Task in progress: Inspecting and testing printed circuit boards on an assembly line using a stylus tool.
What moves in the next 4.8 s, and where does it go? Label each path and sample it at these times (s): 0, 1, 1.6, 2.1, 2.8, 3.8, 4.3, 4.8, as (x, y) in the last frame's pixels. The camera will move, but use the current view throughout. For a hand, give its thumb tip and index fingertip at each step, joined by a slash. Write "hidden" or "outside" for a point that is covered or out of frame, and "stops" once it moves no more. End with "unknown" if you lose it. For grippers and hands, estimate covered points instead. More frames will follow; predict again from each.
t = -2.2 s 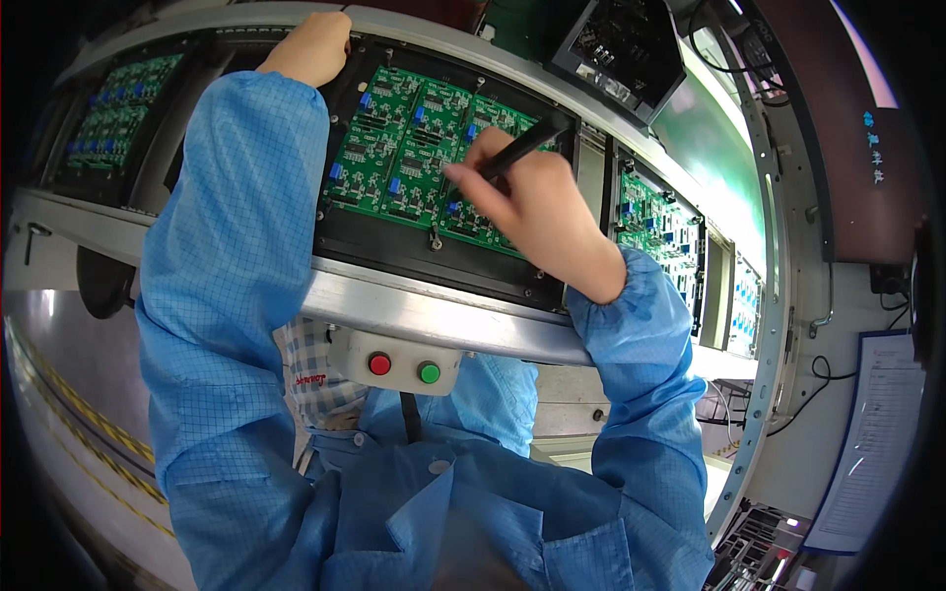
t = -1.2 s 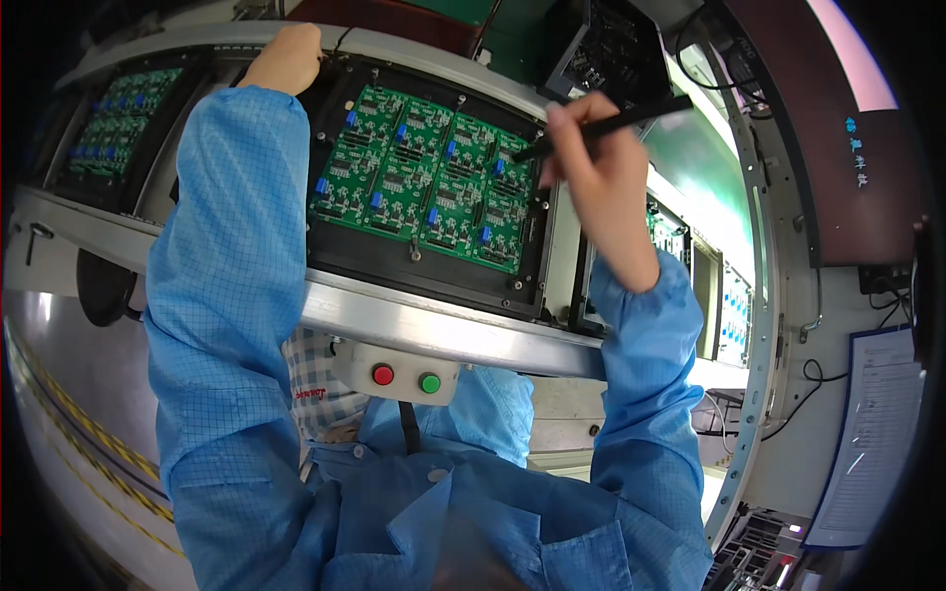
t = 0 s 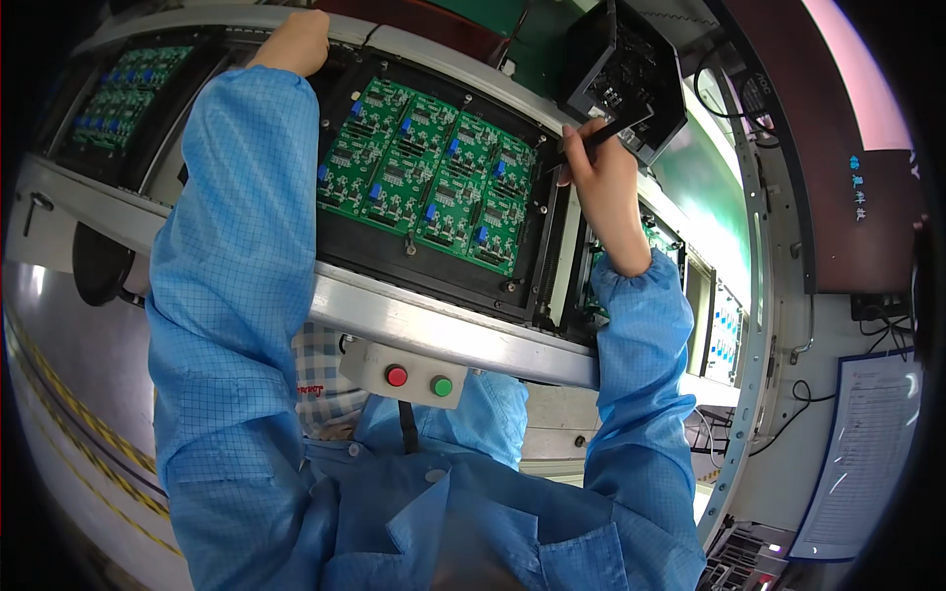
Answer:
black stylus tool: (596, 139) (515, 187) (554, 204) (653, 79) hidden (704, 277) (670, 311) (679, 312)
left hand: (316, 46)/(312, 43) (300, 39)/(295, 35) (301, 30)/(295, 26) (555, 74)/(557, 61) (666, 296)/(663, 290) (654, 296)/(652, 287) (678, 257)/(674, 246) (679, 143)/(673, 136)
right hand: (564, 127)/(572, 146) (470, 188)/(489, 195) (494, 201)/(510, 209) (651, 93)/(650, 79) (695, 140)/(694, 126) (705, 278)/(708, 261) (678, 317)/(676, 302) (686, 316)/(689, 300)

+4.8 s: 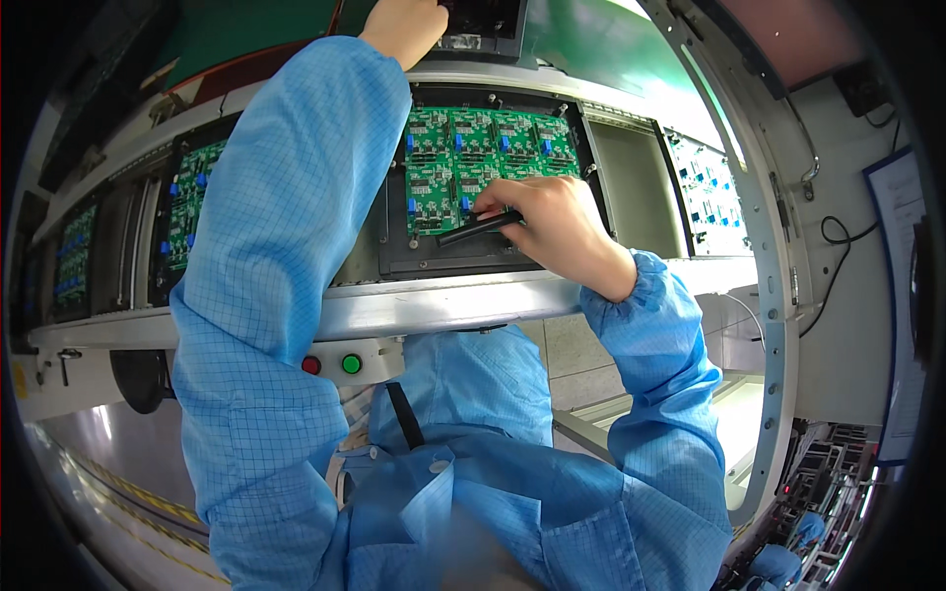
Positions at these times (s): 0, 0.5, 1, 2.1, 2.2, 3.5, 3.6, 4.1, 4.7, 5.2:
black stylus tool: (480, 228) (446, 254) (445, 233) (411, 220) (410, 220) (408, 238) (411, 239) (390, 249) (472, 200) (592, 136)
left hand: (425, 29)/(418, 28) (390, 42)/(386, 39) (400, 48)/(395, 48) (391, 30)/(386, 31) (391, 29)/(386, 31) (374, 62)/(378, 46) (374, 64)/(375, 47) (372, 37)/(369, 40) (385, 26)/(377, 19) (554, 231)/(553, 221)
right hand: (502, 227)/(484, 205) (469, 252)/(451, 235) (465, 234)/(448, 218) (439, 214)/(421, 198) (438, 214)/(420, 199) (419, 249)/(420, 231) (421, 248)/(423, 232) (403, 257)/(404, 240) (476, 218)/(475, 186) (592, 147)/(593, 136)

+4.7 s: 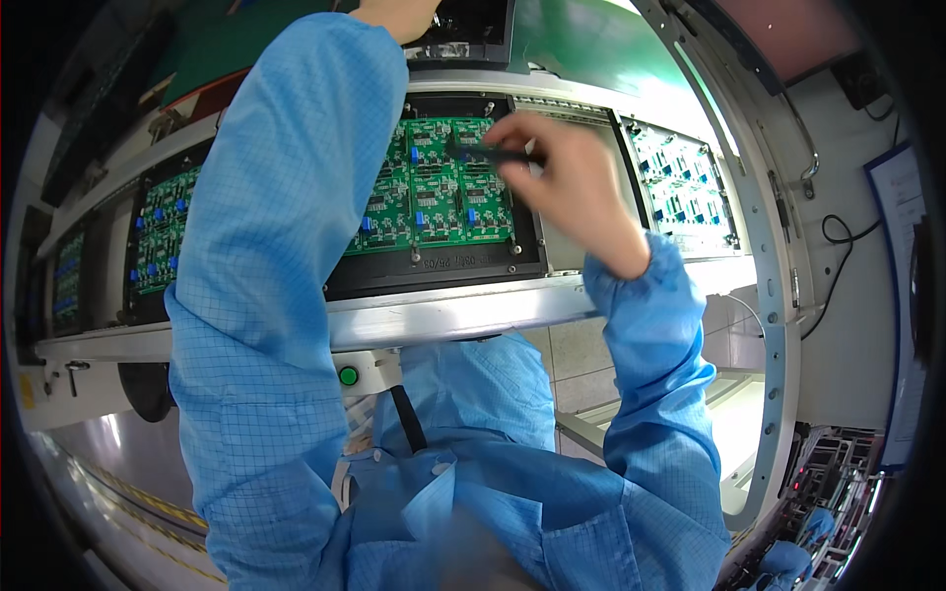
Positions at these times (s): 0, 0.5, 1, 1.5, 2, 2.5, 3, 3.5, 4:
black stylus tool: (498, 154) (604, 118) (619, 141) (619, 150) (610, 143) (597, 121) (606, 113) (172, 71) (177, 88)
black carrier tray with green circuit boards: (409, 183) (409, 183) (409, 183) (409, 183) (409, 183) (374, 190) (428, 183) (424, 173) (424, 173)
left hand: (416, 14)/(409, 9) (572, 196)/(571, 187) (590, 229)/(585, 224) (585, 238)/(580, 233) (574, 249)/(568, 239) (313, 259)/(270, 211) (230, 285)/(238, 239) (147, 144)/(142, 117) (200, 57)/(201, 52)
right hand: (502, 169)/(501, 142) (605, 128)/(606, 118) (623, 151)/(624, 140) (624, 160)/(625, 149) (616, 156)/(618, 142) (599, 129)/(597, 113) (563, 42)/(519, 80) (146, 113)/(173, 101) (162, 130)/(181, 111)

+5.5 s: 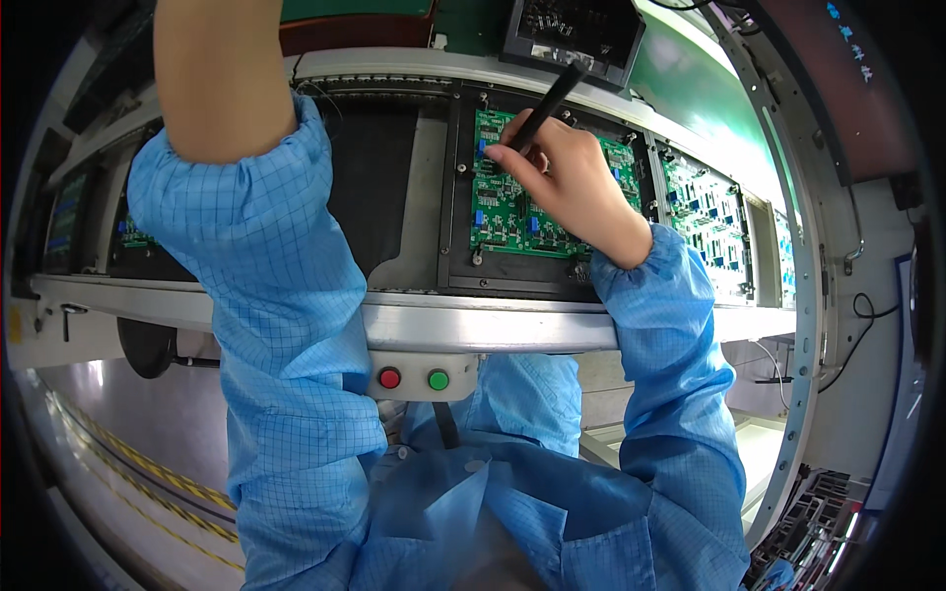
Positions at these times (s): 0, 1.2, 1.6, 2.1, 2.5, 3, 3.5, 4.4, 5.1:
black stylus tool: (538, 118) (616, 97) (581, 49) (533, 77) (570, 74) (546, 86) (531, 91) (511, 109) (496, 113)
right hand: (489, 159)/(509, 147) (542, 120)/(556, 112) (542, 66)/(563, 76) (506, 96)/(521, 89) (536, 86)/(556, 88) (503, 114)/(522, 110) (486, 121)/(503, 112) (464, 150)/(478, 135) (454, 149)/(465, 136)

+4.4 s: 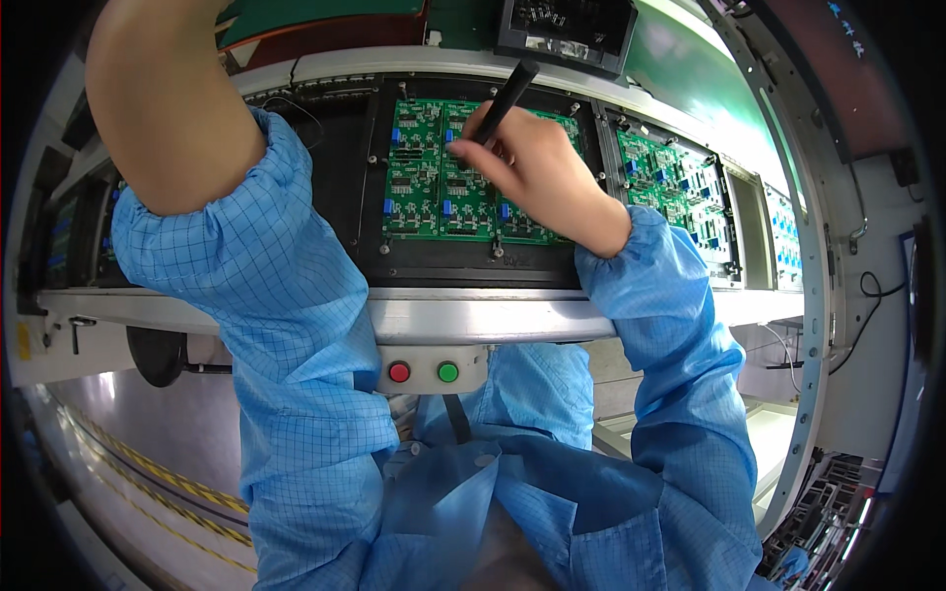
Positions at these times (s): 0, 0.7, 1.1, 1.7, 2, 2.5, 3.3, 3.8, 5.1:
black stylus tool: (498, 111) (484, 116) (418, 147) (456, 126) (441, 142) (510, 27) (522, 62) (482, 87) (495, 103)
right hand: (454, 155)/(468, 138) (445, 153)/(455, 139) (395, 188)/(408, 168) (416, 165)/(434, 149) (407, 179)/(421, 165) (470, 48)/(487, 43) (489, 78)/(509, 73) (449, 116)/(465, 105) (451, 135)/(470, 129)

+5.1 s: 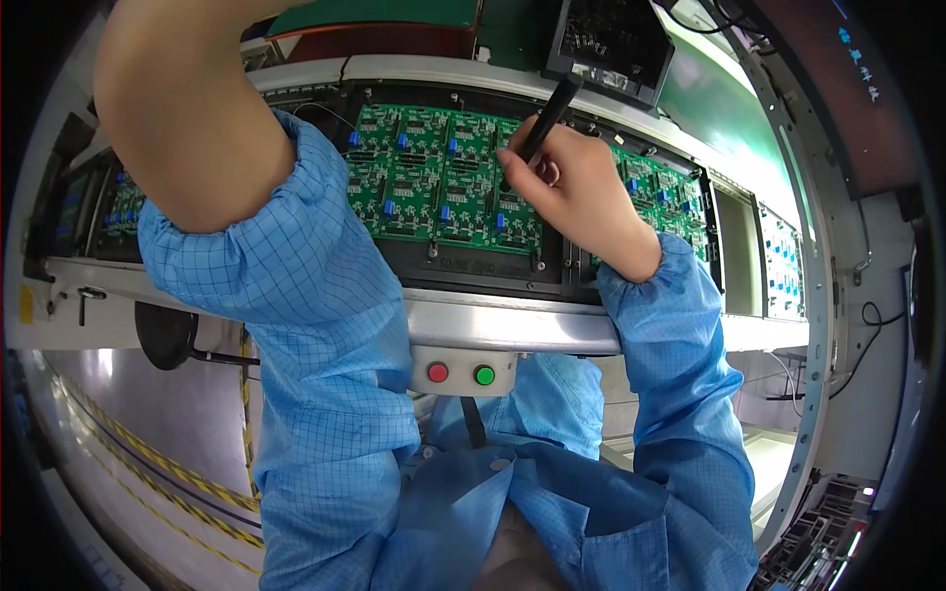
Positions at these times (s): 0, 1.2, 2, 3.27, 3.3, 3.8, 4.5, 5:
black stylus tool: (538, 133) (549, 55) (532, 84) (503, 139) (501, 140) (445, 182) (579, 66) (640, 10)
right hand: (497, 160)/(513, 155) (516, 74)/(545, 79) (505, 104)/(526, 97) (457, 178)/(471, 163) (460, 177)/(474, 163) (427, 218)/(445, 190) (545, 84)/(562, 81) (633, 18)/(638, 4)

